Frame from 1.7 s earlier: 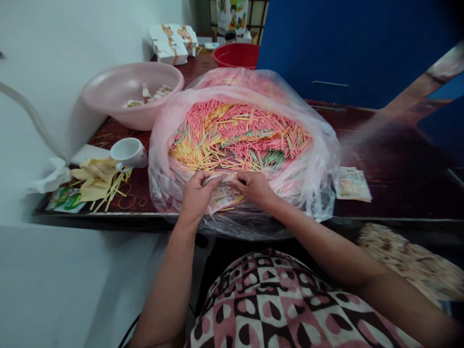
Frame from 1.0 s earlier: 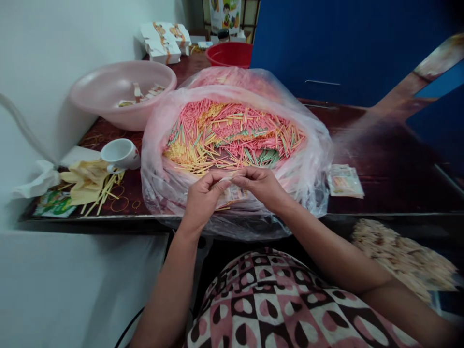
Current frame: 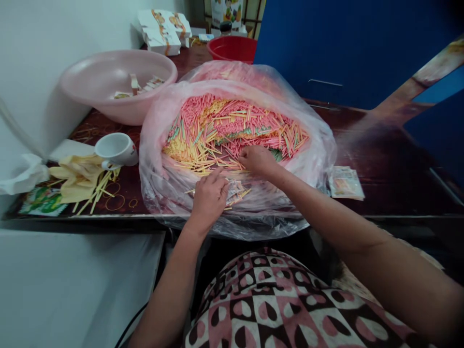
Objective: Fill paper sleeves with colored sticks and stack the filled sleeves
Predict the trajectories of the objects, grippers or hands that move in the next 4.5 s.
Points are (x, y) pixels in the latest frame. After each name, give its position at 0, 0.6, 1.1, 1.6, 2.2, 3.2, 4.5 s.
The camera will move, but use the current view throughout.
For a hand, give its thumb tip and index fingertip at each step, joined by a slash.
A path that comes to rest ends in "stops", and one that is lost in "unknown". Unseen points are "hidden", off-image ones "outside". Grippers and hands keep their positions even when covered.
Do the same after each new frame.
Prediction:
small printed sleeve: (229, 181) hidden hidden hidden (209, 178) (214, 182) (220, 172)
bunch of colored sticks: hidden hidden hidden hidden (244, 148) (218, 150) (248, 131)
left hand: (227, 184)/(230, 186) (229, 185)/(229, 188) (229, 184)/(228, 188) (229, 185)/(229, 188) (206, 173)/(205, 175) (214, 184)/(216, 188) (217, 170)/(207, 173)
right hand: (244, 157)/(244, 161) (243, 157)/(245, 161) (236, 164)/(234, 163) (239, 170)/(232, 165) (240, 149)/(241, 157) (216, 156)/(216, 157) (253, 114)/(238, 123)

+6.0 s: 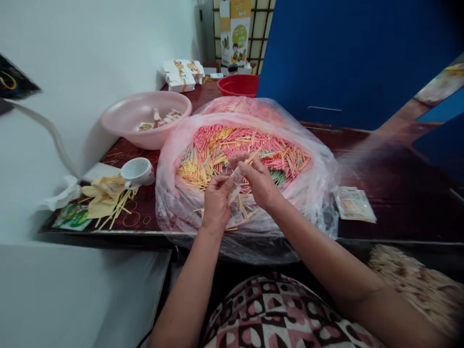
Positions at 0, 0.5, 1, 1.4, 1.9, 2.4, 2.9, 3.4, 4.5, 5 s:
small printed sleeve: (233, 182) (232, 179) (245, 177) (259, 179) (360, 195) (356, 203) stops
small printed sleeve: hidden hidden hidden hidden hidden (236, 206) (235, 208) (221, 206) stops
left hand: (236, 178)/(228, 180) (229, 176)/(220, 180) (248, 183)/(240, 175) (254, 184)/(246, 174) (237, 206)/(233, 205) (229, 199)/(228, 203) (234, 213)/(233, 208) (217, 203)/(219, 206) stops
right hand: (239, 160)/(233, 161) (245, 161)/(244, 161) (246, 174)/(254, 184) (263, 182)/(260, 184) (367, 190)/(363, 192) (263, 194)/(264, 205) (237, 211)/(240, 213) (220, 181)/(226, 194) (223, 184)/(219, 185) (221, 175)/(221, 181)

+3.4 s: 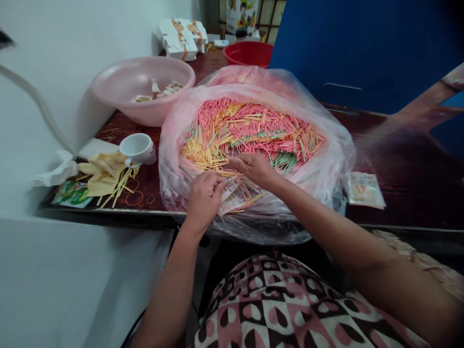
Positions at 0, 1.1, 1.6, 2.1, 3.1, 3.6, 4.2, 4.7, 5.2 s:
small printed sleeve: (228, 187) (227, 191) (226, 190) (247, 162) (227, 161) (234, 170) (244, 177) stops
bunch of colored sticks: hidden hidden (231, 148) (235, 146) (248, 141) (270, 138) (265, 147) (265, 152) (253, 166)
left hand: (224, 184)/(225, 187) (223, 187)/(223, 191) (222, 186)/(222, 190) (242, 152)/(241, 162) (223, 157)/(217, 161) (231, 169)/(220, 169) (241, 171)/(231, 171) (243, 169)/(233, 168) (245, 164)/(234, 166)
right hand: (227, 161)/(233, 175) (228, 165)/(224, 166) (227, 156)/(227, 162) (226, 167)/(226, 171) (233, 137)/(238, 152) (250, 129)/(241, 147) (273, 120)/(232, 140) (265, 129)/(235, 147) (248, 144)/(232, 141)

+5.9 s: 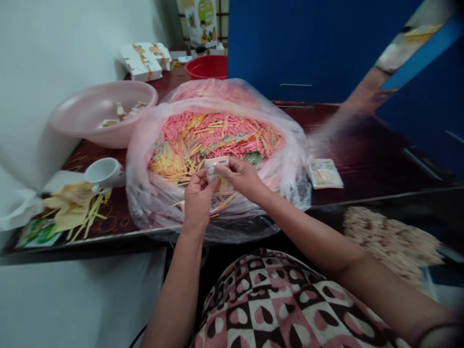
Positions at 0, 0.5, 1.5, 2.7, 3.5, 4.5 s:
small printed sleeve: (217, 168) (326, 165) (324, 173) stops
small printed sleeve: hidden (212, 198) (214, 191) (222, 200) stops
left hand: (222, 177)/(212, 170) (206, 195)/(205, 195) (214, 194)/(208, 182) (220, 195)/(221, 199) stops
right hand: (212, 169)/(220, 175) (333, 158)/(328, 165) (214, 185)/(221, 193) (239, 173)/(239, 176) (216, 187)/(206, 179) (218, 167)/(219, 172)

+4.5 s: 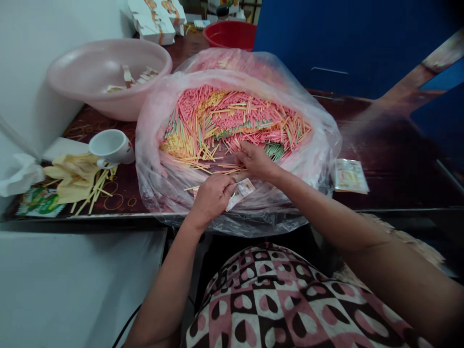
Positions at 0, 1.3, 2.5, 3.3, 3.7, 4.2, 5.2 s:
small printed sleeve: (236, 189) (229, 173) (233, 163) (280, 154) (349, 168) (354, 172) (354, 172)
small printed sleeve: hidden hidden hidden hidden (230, 186) (223, 191) (240, 191)
bunch of colored sticks: (237, 148) (252, 132) (240, 152) hidden hidden hidden hidden
left hand: (234, 185)/(235, 190) (224, 165)/(217, 167) (228, 156)/(224, 160) (246, 165)/(233, 147) (226, 183)/(221, 183) (219, 178)/(218, 183) (242, 180)/(240, 180)
right hand: (236, 153)/(236, 159) (247, 122)/(230, 121) (244, 139)/(229, 133) (284, 149)/(279, 161) (357, 163)/(354, 158) (313, 159)/(302, 155) (242, 172)/(252, 187)

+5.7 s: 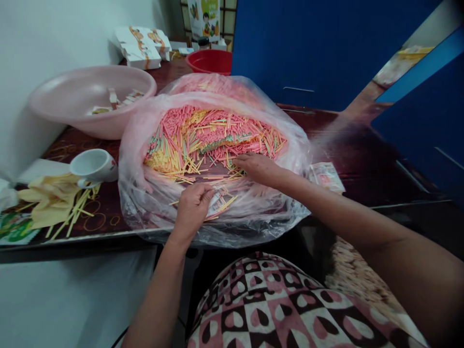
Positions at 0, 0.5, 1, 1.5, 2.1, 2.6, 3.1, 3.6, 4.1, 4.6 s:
small printed sleeve: (215, 197) (217, 199) (219, 198) (219, 198) (219, 199) (220, 197) (204, 184) (208, 181) (211, 181) (214, 183)
bunch of colored sticks: hidden hidden hidden hidden (223, 160) (220, 165) (221, 164) (232, 148) (237, 148) (227, 165)
left hand: (213, 190)/(216, 192) (214, 193)/(216, 194) (214, 192)/(216, 196) (214, 193)/(216, 198) (213, 193)/(217, 196) (214, 193)/(216, 196) (200, 184)/(198, 184) (205, 183)/(198, 186) (207, 182)/(204, 186) (212, 181)/(210, 181)
right hand: (245, 169)/(234, 166) (230, 165)/(230, 167) (213, 164)/(218, 165) (220, 177)/(219, 175) (219, 163)/(224, 169) (217, 169)/(227, 173) (211, 163)/(221, 170) (232, 132)/(220, 143) (230, 145)/(226, 160) (218, 168)/(219, 177)

